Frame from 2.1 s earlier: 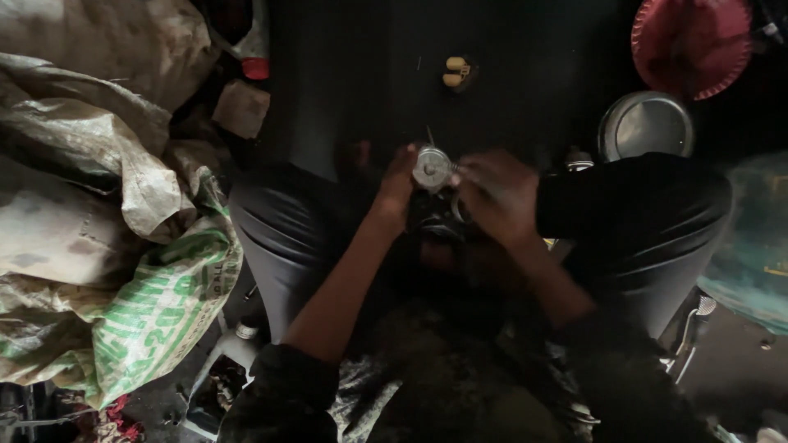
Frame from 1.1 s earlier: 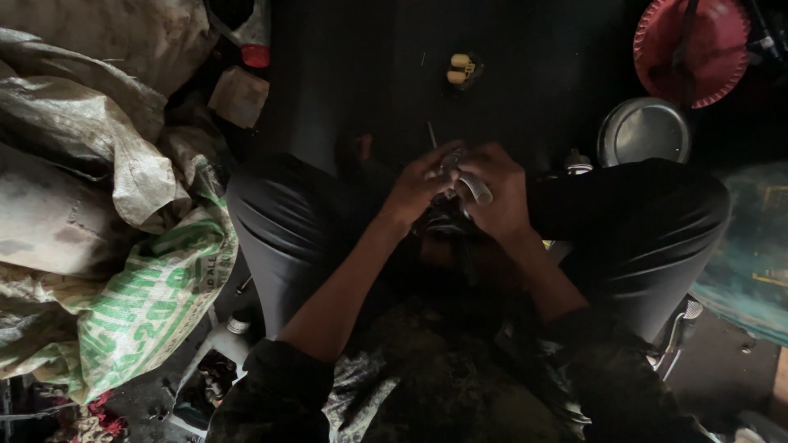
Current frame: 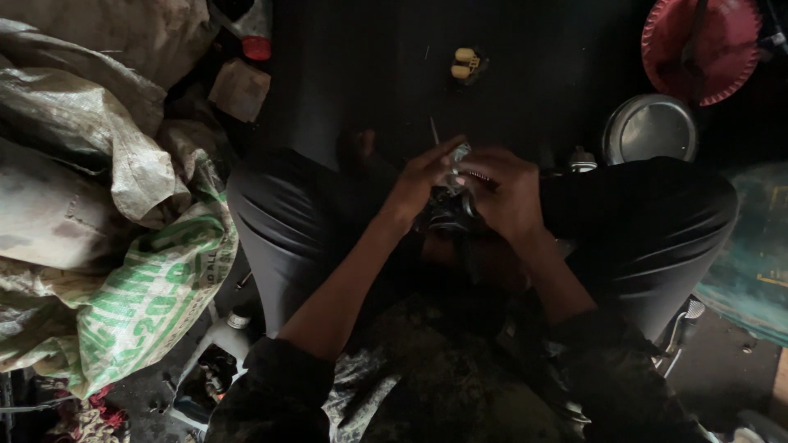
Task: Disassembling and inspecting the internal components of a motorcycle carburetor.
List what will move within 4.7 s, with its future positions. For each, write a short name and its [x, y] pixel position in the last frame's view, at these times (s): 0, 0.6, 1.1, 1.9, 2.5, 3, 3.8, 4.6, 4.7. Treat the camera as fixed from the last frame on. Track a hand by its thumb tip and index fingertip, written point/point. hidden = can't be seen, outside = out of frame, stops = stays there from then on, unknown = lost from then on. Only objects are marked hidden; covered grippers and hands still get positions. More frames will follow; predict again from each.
left hand: [450, 154]/[460, 140] [451, 157]/[463, 141] [457, 156]/[463, 142] [455, 157]/[461, 142] [454, 156]/[462, 141] [453, 157]/[463, 140] [456, 178]/[461, 141] stops

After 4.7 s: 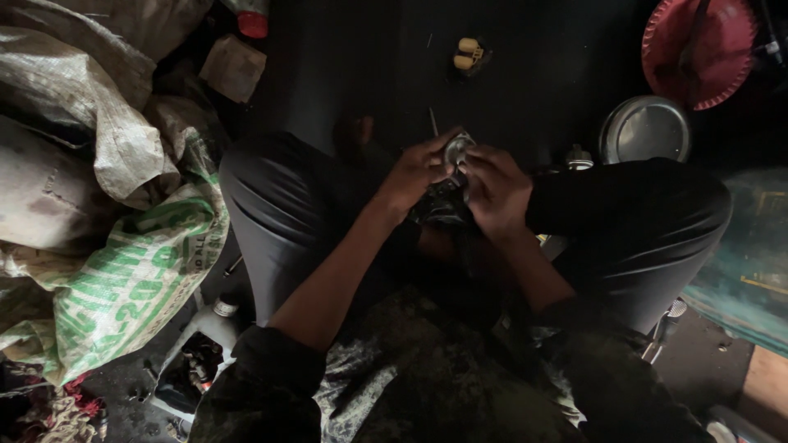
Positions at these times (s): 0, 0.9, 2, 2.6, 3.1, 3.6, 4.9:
silver carburetor top cap: [458, 153] [459, 152] [450, 156] [449, 154] [447, 151] [453, 155] [448, 165]
small grey cleaning strip: hidden hidden hidden [477, 171] [478, 181] [493, 179] [469, 188]
left hand: [456, 166]/[459, 129] [461, 166]/[462, 129] [462, 168]/[460, 134] [458, 164]/[458, 134] [454, 163]/[454, 132] [453, 162]/[459, 132] [437, 159]/[450, 145]
right hand: [471, 163]/[466, 161] [466, 163]/[463, 158] [459, 169]/[476, 158] [450, 172]/[463, 156] [455, 161]/[463, 151] [465, 164]/[469, 150] [453, 173]/[455, 156]

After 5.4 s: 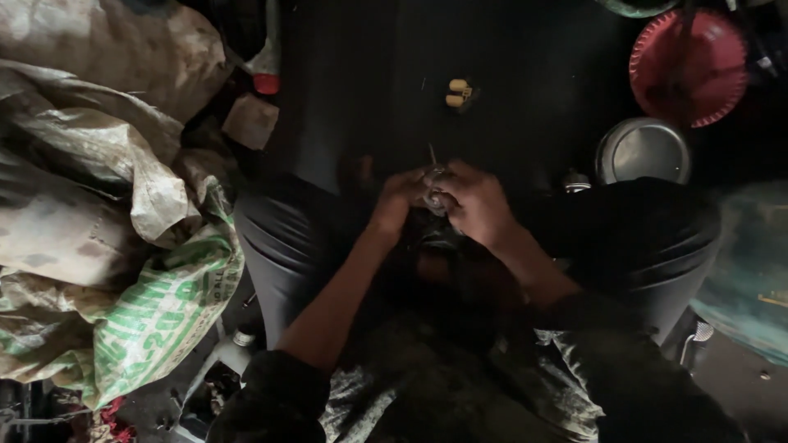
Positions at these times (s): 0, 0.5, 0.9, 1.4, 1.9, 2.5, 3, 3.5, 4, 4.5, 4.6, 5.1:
silver carburetor top cap: [435, 188] [435, 185] [434, 186] [434, 185] [438, 184] [435, 182] [439, 177] [470, 154] [494, 149] [503, 148] [507, 148] [511, 149]
dark metal carburetor body: [432, 231] [432, 231] [432, 231] [432, 231] [432, 231] [432, 231] [432, 231] [441, 224] [443, 229] [449, 235] [452, 234] [456, 232]
left hand: [429, 178]/[441, 170] [429, 184]/[441, 169] [438, 188]/[440, 165] [440, 188]/[440, 165] [433, 183]/[439, 164] [425, 171]/[437, 157] [423, 164]/[429, 160] [446, 215]/[455, 193] [442, 226]/[457, 198] [408, 248]/[474, 205] [412, 246]/[475, 207] [435, 253]/[480, 203]
right hand: [438, 196]/[429, 181] [437, 194]/[432, 181] [438, 189]/[434, 181] [437, 185]/[441, 179] [437, 185]/[447, 169] [433, 187]/[434, 177] [438, 178]/[439, 171] [472, 151]/[469, 148] [501, 147]/[490, 137] [514, 143]/[499, 138] [517, 143]/[502, 137] [524, 143]/[509, 139]

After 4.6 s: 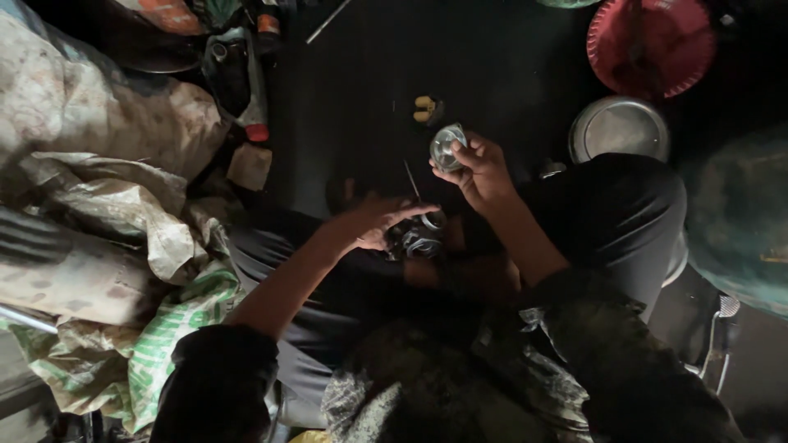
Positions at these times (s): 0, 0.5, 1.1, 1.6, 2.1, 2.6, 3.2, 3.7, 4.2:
silver carburetor top cap: [448, 148] [457, 149] [459, 161] [449, 164] [451, 156] [453, 151] [414, 167] stops
dark metal carburetor body: [417, 235] [419, 229] [392, 196] [367, 176] [381, 180] [381, 176] [363, 181] [355, 185] [359, 187]
metal coil spring: hidden hidden [417, 199] [399, 172] [410, 177] [413, 177] hidden hidden hidden
left hand: [383, 251]/[435, 207] [407, 255]/[438, 202] [419, 229]/[409, 172] [419, 204]/[377, 164] [397, 224]/[402, 161] [404, 225]/[400, 158] [424, 220]/[389, 155] [421, 220]/[392, 156] [421, 223]/[397, 157]
right hand: [453, 141]/[444, 138] [466, 141]/[456, 140] [458, 159]/[465, 148] [449, 167]/[459, 150] [453, 154]/[457, 149] [454, 149]/[458, 143] [423, 167]/[416, 154] [422, 169]/[418, 161] [433, 169]/[426, 161]

